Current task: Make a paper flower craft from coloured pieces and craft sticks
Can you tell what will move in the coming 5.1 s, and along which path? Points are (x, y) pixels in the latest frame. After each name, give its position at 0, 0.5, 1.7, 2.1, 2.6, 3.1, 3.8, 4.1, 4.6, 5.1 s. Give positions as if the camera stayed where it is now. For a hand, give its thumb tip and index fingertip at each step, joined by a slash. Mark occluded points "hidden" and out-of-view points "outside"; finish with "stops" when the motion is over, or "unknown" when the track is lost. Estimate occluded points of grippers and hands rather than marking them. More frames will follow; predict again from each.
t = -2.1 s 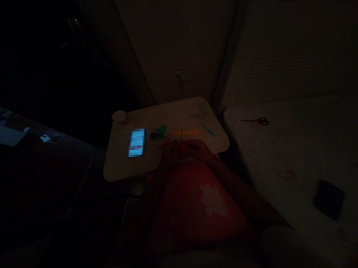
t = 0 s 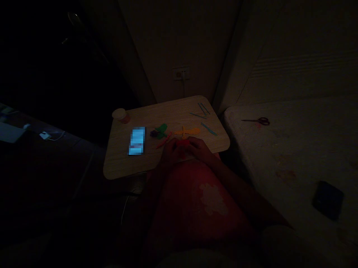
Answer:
red paper piece: (183, 143) (183, 144) (188, 139) (188, 138) (185, 142) (184, 145) (184, 146) (183, 143) stops
left hand: (183, 144)/(180, 148) (185, 144)/(183, 147) (179, 149)/(182, 145) (185, 151)/(186, 151) (183, 144)/(181, 146) (183, 145)/(181, 148) (181, 144)/(180, 150) (180, 142)/(181, 144) (184, 147)/(180, 141) (182, 144)/(176, 145)
right hand: (184, 145)/(185, 148) (184, 149)/(186, 150) (194, 134)/(195, 139) (195, 134)/(195, 138) (189, 139)/(189, 141) (183, 148)/(184, 147) (182, 152)/(186, 152) (185, 144)/(187, 145) (184, 145)/(186, 145) (186, 143)/(188, 146)

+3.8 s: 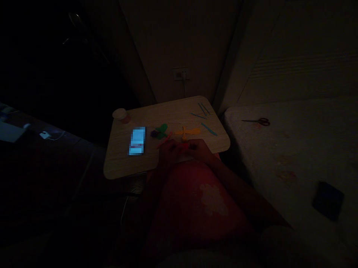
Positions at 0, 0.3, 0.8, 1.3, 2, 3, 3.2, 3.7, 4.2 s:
left hand: (182, 145)/(180, 150) (181, 143)/(181, 144) (184, 147)/(180, 141) (182, 144)/(176, 146) (183, 147)/(185, 147) (185, 147)/(182, 147) (183, 147)/(182, 147) (184, 147)/(183, 147) (184, 146)/(180, 139)
right hand: (182, 152)/(187, 152) (185, 144)/(187, 145) (184, 145)/(186, 145) (186, 143)/(189, 146) (185, 142)/(184, 145) (184, 145)/(182, 146) (184, 144)/(185, 148) (186, 143)/(188, 146) (186, 142)/(189, 146)

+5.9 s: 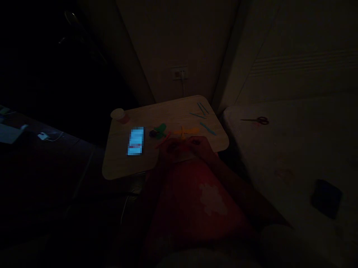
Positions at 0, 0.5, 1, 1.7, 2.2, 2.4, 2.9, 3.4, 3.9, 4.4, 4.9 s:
left hand: (183, 145)/(182, 146) (184, 147)/(179, 153) (186, 149)/(182, 153) (185, 148)/(179, 154) (181, 144)/(178, 148) (182, 145)/(179, 148) (181, 146)/(178, 150) (181, 145)/(180, 147) (181, 145)/(179, 150) stops

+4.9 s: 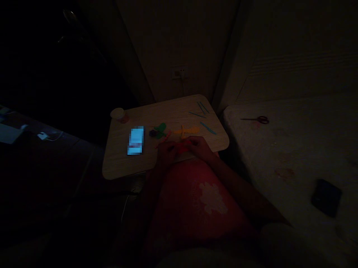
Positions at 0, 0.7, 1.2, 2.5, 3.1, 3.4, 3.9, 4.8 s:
red paper piece: (182, 146) (183, 142) (184, 136) (182, 118) (181, 124) (183, 124) (180, 128) (181, 130)
left hand: (180, 145)/(180, 151) (182, 146)/(178, 149) (181, 142)/(176, 135) (177, 120)/(177, 116) (181, 125)/(179, 125) (177, 122)/(173, 119) (178, 127)/(179, 127) (178, 131)/(180, 131)
right hand: (183, 144)/(183, 145) (185, 142)/(185, 141) (190, 134)/(194, 130) unknown

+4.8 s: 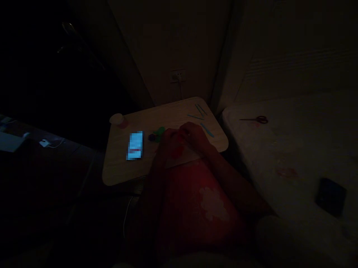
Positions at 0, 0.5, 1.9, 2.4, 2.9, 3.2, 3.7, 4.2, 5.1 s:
right hand: (181, 133)/(179, 133) (184, 128)/(183, 129) (182, 131)/(183, 132) (183, 131)/(181, 130) (183, 131)/(181, 128) (183, 130)/(181, 130) (185, 128)/(183, 125) (183, 133)/(184, 132) (184, 131)/(182, 132)

